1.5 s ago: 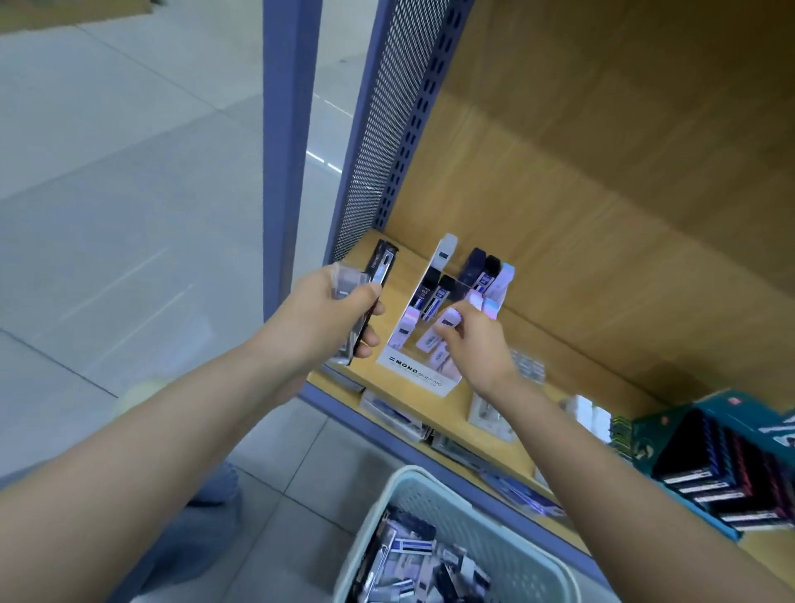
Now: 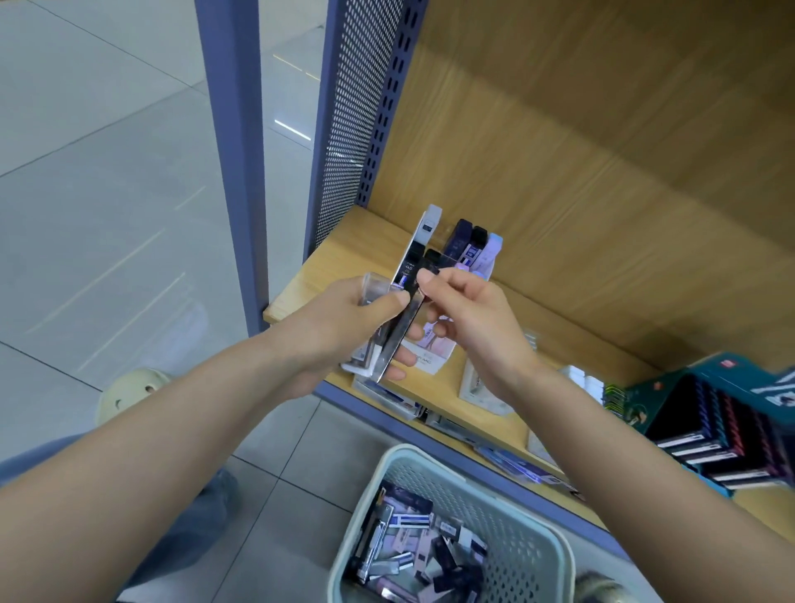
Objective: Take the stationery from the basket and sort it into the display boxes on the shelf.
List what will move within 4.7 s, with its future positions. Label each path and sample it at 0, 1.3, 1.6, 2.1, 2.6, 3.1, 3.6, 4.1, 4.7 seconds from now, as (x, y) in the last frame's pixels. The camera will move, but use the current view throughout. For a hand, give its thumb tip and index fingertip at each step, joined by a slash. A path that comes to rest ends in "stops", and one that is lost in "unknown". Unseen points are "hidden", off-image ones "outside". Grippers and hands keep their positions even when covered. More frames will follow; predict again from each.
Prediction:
clear lead case: (376, 296) (535, 386) (515, 391) stops
dark lead case with white cap: (366, 336) (424, 341) (434, 361) (438, 375) (486, 404) (578, 410) (573, 415) hidden hidden
long black lead case: (402, 321) (452, 320) (461, 333) (466, 347) (501, 354) (528, 390) (541, 390) (546, 409) (750, 501)
left hand: (414, 288)/(423, 308) (453, 333)/(458, 335) (475, 345)/(471, 342) (490, 363)/(475, 357) (523, 375)/(508, 368) (523, 392)/(533, 402) (535, 395)/(546, 401) (531, 417)/(549, 413) (720, 497)/(738, 499)
right hand: (415, 274)/(418, 294) (557, 366)/(556, 363) (525, 384)/(519, 377) (502, 357)/(493, 359) (528, 427)/(530, 417) (596, 416)/(616, 405) (601, 411)/(604, 403) (612, 398)/(591, 402) (784, 506)/outside

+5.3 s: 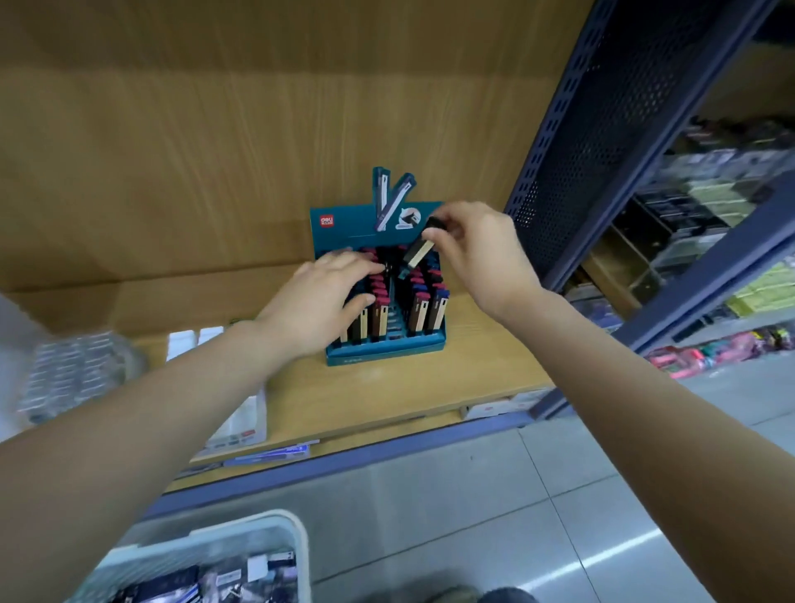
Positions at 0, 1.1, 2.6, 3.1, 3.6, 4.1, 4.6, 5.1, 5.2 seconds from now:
long black lead case: (419, 250) (397, 283) hidden hidden hidden hidden hidden hidden hidden
navy lead case: hidden hidden hidden outside outside (205, 597) outside outside outside
left hand: (374, 291)/(385, 257) (358, 304)/(380, 275) (224, 383)/(232, 368) outside outside outside outside outside outside
right hand: (427, 224)/(428, 211) (397, 262)/(390, 254) (331, 338)/(327, 325) outside/(190, 590) outside outside/(192, 591) outside outside/(173, 571) outside/(182, 569)

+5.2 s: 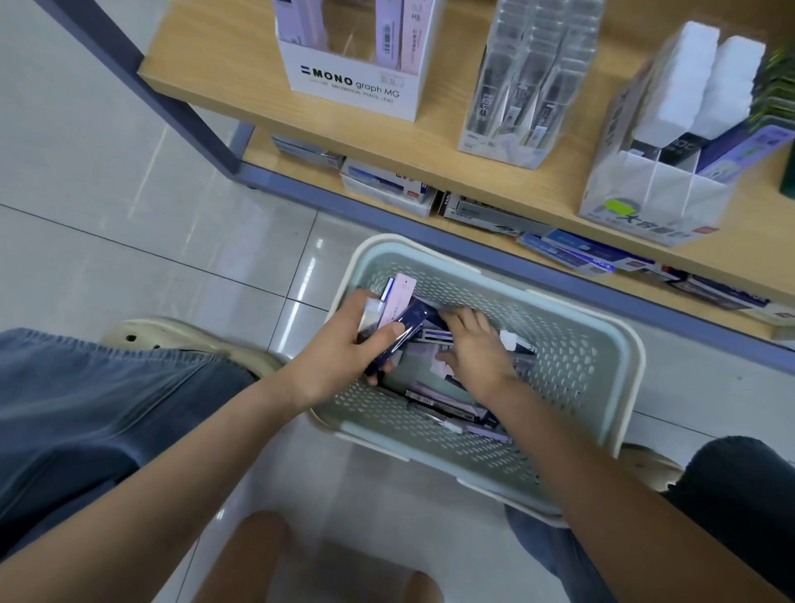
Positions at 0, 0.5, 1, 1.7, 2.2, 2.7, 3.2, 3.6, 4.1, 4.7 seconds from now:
navy lead case: hidden (439, 317) (470, 298) (728, 178) (773, 120) outside outside (369, 13) outside outside
navy lead case: (396, 338) (386, 338) (361, 337) (390, 189) outside outside outside outside outside outside
pale pink lead case: (396, 302) (385, 299) (347, 291) (377, 15) hidden outside outside outside outside outside
blue, white and black striped lead case: (385, 293) (374, 287) (331, 273) outside outside outside outside outside outside outside
clear lead case: (369, 316) (358, 315) (319, 310) (311, 107) outside outside outside outside outside outside
left hand: (400, 321)/(394, 313) (388, 319)/(384, 313) (359, 306)/(350, 302) (400, 98)/(360, 91) outside outside outside outside outside outside
right hand: (440, 347)/(443, 303) (464, 339)/(453, 313) (471, 309)/(470, 309) (704, 165)/(727, 156) outside/(792, 91) outside outside outside outside outside

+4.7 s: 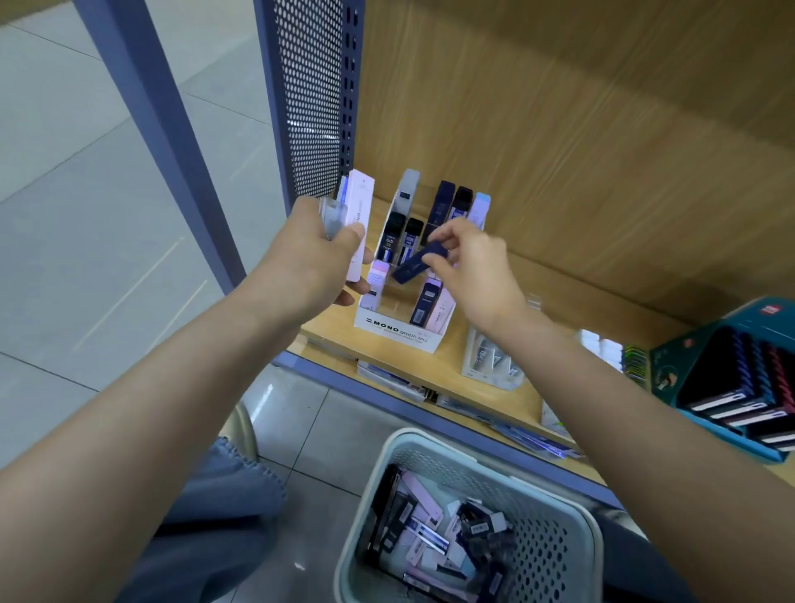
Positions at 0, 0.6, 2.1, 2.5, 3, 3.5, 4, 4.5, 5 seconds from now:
navy lead case: (420, 261) (388, 288) (380, 289) (380, 289) (380, 289) (392, 264) hidden hidden hidden
pale pink lead case: (356, 224) (351, 220) (397, 283) (394, 289) stops
blue, white and black striped lead case: (342, 193) (337, 194) (346, 204) (337, 203) (339, 205) (357, 216) (400, 248) (420, 278) (417, 291)
clear lead case: (330, 216) (340, 223) (341, 225) (335, 224) (333, 225) (346, 234) (355, 252) (343, 244) (354, 246)
left hand: (353, 210)/(345, 199) (345, 212)/(341, 200) (350, 206)/(347, 215) (340, 204)/(337, 214) (341, 207)/(339, 212) (360, 223)/(357, 230) (374, 248)/(377, 264) (338, 238)/(334, 245) (348, 236)/(343, 240)
right hand: (429, 250)/(430, 238) (398, 275)/(402, 255) (397, 286)/(400, 276) (398, 271)/(399, 270) (400, 282)/(399, 276) (390, 261)/(399, 251) (425, 223)/(414, 232) (429, 265)/(430, 260) (417, 278)/(419, 264)

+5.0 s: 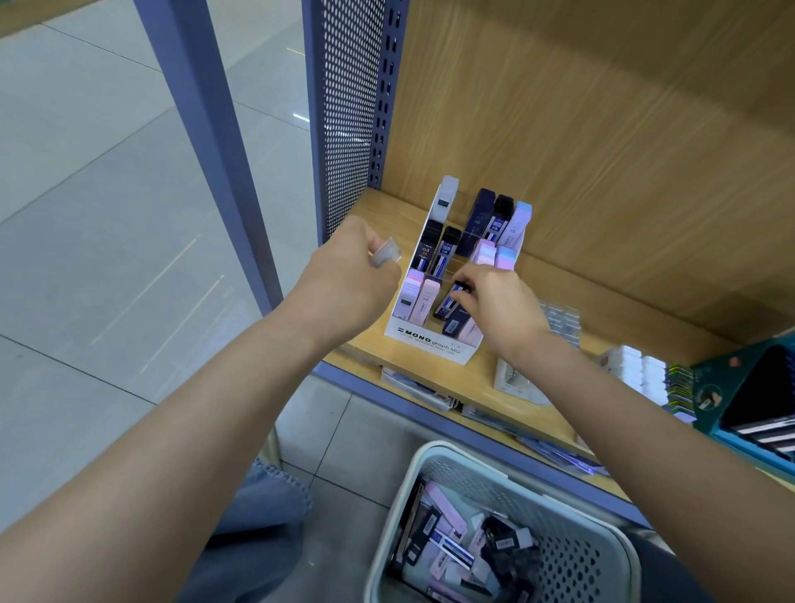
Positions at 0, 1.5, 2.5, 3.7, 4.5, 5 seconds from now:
clear lead case: (385, 252) (587, 348) (553, 374) stops
blue, white and black striped lead case: (455, 550) (455, 550) (455, 550) (460, 550) (429, 525) (440, 508)
left hand: (395, 249)/(389, 253) (515, 348)/(528, 337) (523, 379)/(559, 340) (456, 555)/(458, 517) (443, 534)/(432, 524) (460, 499)/(455, 488)
right hand: (454, 288)/(455, 274) (580, 370)/(595, 376) (568, 371)/(565, 363) (500, 560)/(519, 515) (462, 540)/(471, 535) (461, 544)/(461, 500)

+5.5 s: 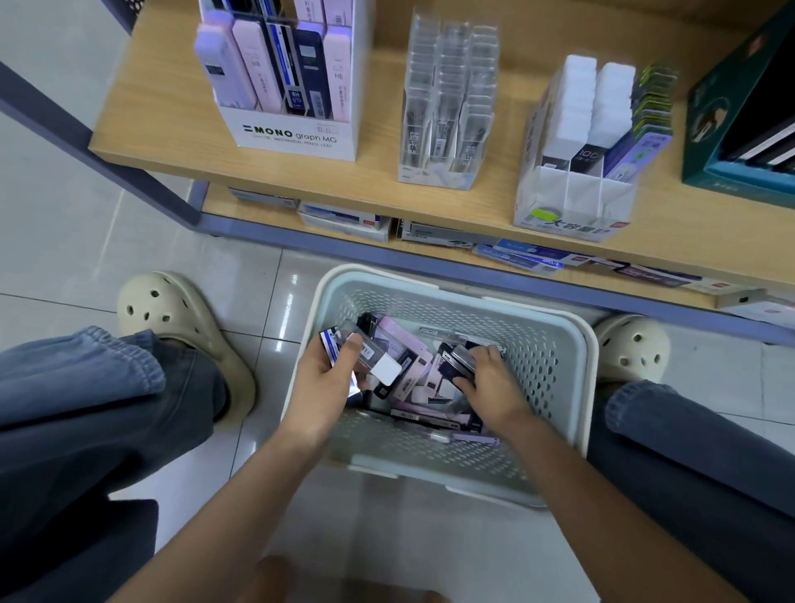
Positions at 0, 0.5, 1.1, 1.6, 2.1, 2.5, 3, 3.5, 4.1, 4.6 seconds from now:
blue, white and black striped lead case: (335, 354) (350, 357) (305, 363) (152, 280) hidden outside outside outside outside outside
dark lead case with white cap: (373, 356) (376, 362) (330, 341) (265, 227) outside outside outside outside outside outside
long black lead case: (457, 368) (451, 371) (426, 327) (481, 326) (338, 51) outside outside outside outside outside
clear lead case: hidden (455, 360) (438, 303) (540, 207) outside outside hidden outside outside outside
left hand: (356, 332)/(362, 345) (369, 333)/(380, 337) (348, 331)/(346, 359) (278, 249)/(270, 289) outside outside outside outside outside outside
right hand: (456, 373)/(465, 353) (451, 373)/(455, 355) (402, 305)/(424, 311) (450, 210)/(491, 244) outside outside outside outside outside outside

